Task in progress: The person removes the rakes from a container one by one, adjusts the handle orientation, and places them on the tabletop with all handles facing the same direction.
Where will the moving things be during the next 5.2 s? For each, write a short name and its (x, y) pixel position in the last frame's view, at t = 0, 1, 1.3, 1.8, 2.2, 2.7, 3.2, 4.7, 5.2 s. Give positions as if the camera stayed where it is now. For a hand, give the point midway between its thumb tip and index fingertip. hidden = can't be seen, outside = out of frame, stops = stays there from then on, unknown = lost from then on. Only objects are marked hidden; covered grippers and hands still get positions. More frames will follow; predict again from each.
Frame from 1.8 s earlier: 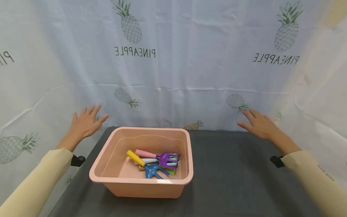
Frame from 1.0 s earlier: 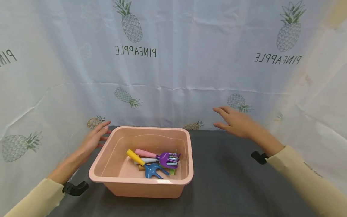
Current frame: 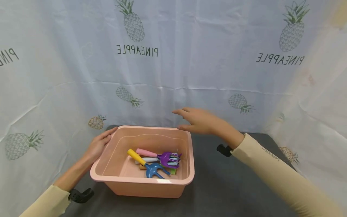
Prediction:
blue rake with yellow handle: (147, 165) (147, 165) (147, 165) (147, 165) (147, 165) (147, 164) (146, 165) (142, 151) (149, 141)
right hand: (173, 121) (138, 142) (135, 147) (132, 152) (134, 158) (135, 161) (130, 162) (125, 146) (131, 136)

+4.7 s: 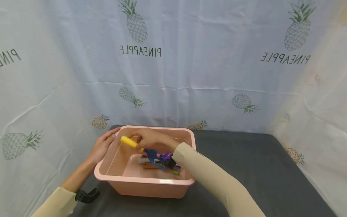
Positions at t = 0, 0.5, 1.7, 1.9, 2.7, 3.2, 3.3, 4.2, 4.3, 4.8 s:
blue rake with yellow handle: (145, 151) (151, 141) (203, 132) (212, 131) (225, 145) (225, 151) stops
right hand: (128, 146) (134, 136) (186, 125) (196, 125) (214, 142) (214, 149) (213, 150) (213, 151) (213, 152) (216, 140)

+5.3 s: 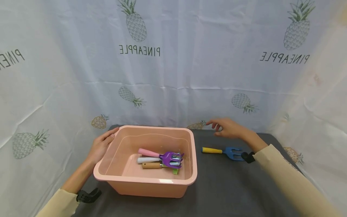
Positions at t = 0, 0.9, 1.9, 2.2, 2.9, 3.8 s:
right hand: (210, 130) (169, 129) (142, 147) (142, 149) (141, 151) (142, 154)

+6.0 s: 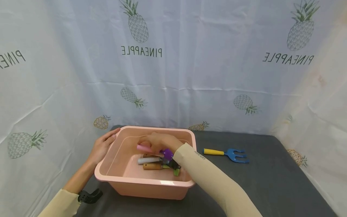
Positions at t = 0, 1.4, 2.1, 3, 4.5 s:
purple rake with pink handle: (161, 152) (166, 139) (191, 140) (227, 147) (232, 171)
right hand: (142, 149) (145, 133) (166, 135) (203, 140) (216, 168)

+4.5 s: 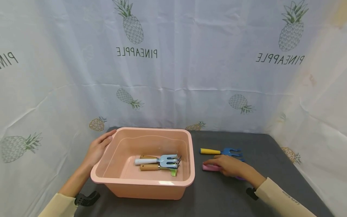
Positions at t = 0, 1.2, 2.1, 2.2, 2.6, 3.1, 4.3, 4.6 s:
right hand: (213, 168) (212, 168) (206, 143) (203, 141) (186, 137) (165, 134) (143, 142) (142, 149)

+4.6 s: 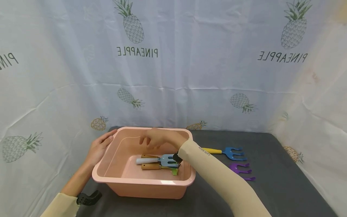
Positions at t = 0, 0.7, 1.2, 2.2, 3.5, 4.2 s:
right hand: (143, 148) (141, 153) (140, 157) (144, 161) (149, 158) (141, 157)

